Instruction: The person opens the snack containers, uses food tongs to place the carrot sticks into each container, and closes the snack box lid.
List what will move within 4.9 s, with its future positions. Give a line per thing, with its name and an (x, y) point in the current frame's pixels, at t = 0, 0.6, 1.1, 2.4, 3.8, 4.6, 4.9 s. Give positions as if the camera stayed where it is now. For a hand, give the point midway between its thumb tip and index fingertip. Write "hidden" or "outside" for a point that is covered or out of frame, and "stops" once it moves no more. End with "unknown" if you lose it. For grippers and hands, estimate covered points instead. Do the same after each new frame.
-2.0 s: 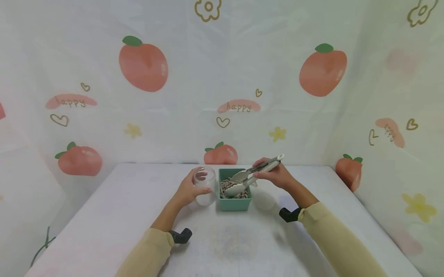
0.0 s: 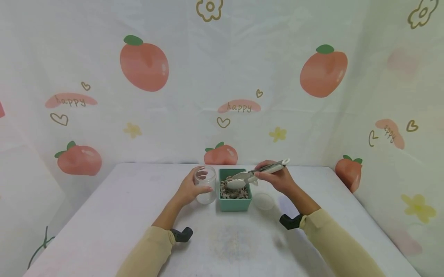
white and steel food tongs: (257, 173) (258, 171) (258, 166) (234, 162) (242, 161) (256, 166) (255, 173)
bunch of brownish snack sticks: (231, 180) (230, 176) (228, 168) (204, 164) (206, 197) stops
right hand: (255, 173) (255, 171) (255, 166) (230, 161) (241, 159) (256, 164) (254, 171)

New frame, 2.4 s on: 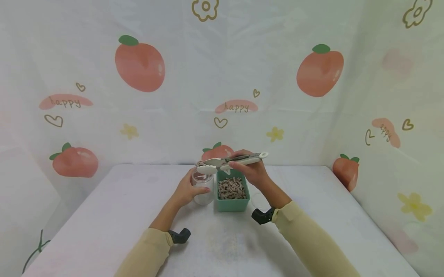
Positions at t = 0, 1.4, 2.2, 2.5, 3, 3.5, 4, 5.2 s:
white and steel food tongs: (231, 162) (239, 161) (254, 166) (253, 173) (249, 177) stops
bunch of brownish snack sticks: (201, 165) (203, 197) stops
right hand: (227, 161) (238, 159) (253, 164) (252, 171) (248, 175) stops

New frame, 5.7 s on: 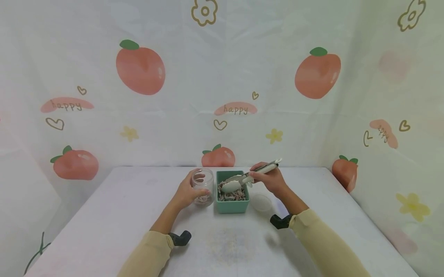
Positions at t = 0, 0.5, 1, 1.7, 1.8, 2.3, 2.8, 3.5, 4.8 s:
white and steel food tongs: (250, 175) (256, 169) (257, 161) (243, 154) (241, 154) (233, 159) (233, 164) (231, 166) (252, 164)
bunch of brownish snack sticks: (225, 184) (229, 177) (226, 166) (210, 157) (207, 157) (200, 162) (201, 167) (201, 172) hidden
right hand: (248, 173) (254, 167) (255, 159) (239, 151) (237, 151) (230, 156) (230, 162) (229, 164) (249, 162)

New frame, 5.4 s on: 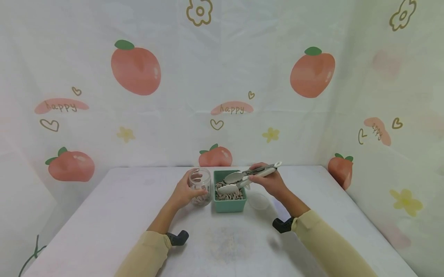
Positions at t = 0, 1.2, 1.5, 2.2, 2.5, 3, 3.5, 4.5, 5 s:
white and steel food tongs: (248, 176) (244, 178) (245, 178) (249, 175) (247, 176) (245, 177) (248, 173) (248, 161) (239, 156)
bunch of brownish snack sticks: hidden hidden hidden hidden hidden hidden (224, 181) (217, 165) (205, 160)
right hand: (247, 174) (241, 177) (241, 178) (246, 174) (244, 177) (242, 177) (244, 173) (245, 159) (235, 154)

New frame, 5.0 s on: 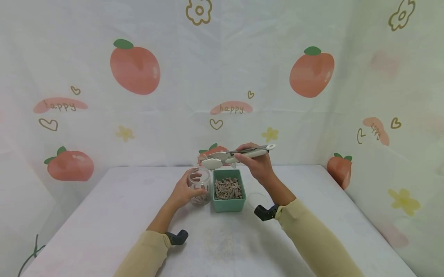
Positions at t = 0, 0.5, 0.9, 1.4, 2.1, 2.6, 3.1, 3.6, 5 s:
white and steel food tongs: (238, 155) (226, 159) (225, 160) (225, 162) (226, 163) (228, 164) (228, 166) (233, 163) (251, 173)
bunch of brownish snack sticks: (205, 160) (196, 165) (194, 165) (193, 166) (193, 166) (195, 169) hidden hidden hidden
right hand: (234, 153) (223, 157) (222, 158) (222, 159) (224, 160) (227, 162) (227, 163) (232, 161) (250, 170)

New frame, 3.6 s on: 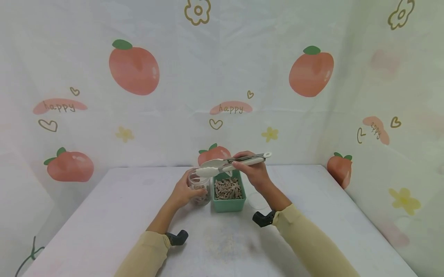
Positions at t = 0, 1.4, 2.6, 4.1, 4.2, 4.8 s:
white and steel food tongs: (232, 163) (250, 173) (245, 174) (250, 166) (250, 164) (249, 158)
bunch of brownish snack sticks: hidden hidden hidden (227, 178) (227, 176) (222, 166)
right hand: (232, 161) (250, 170) (242, 173) (247, 165) (247, 163) (246, 156)

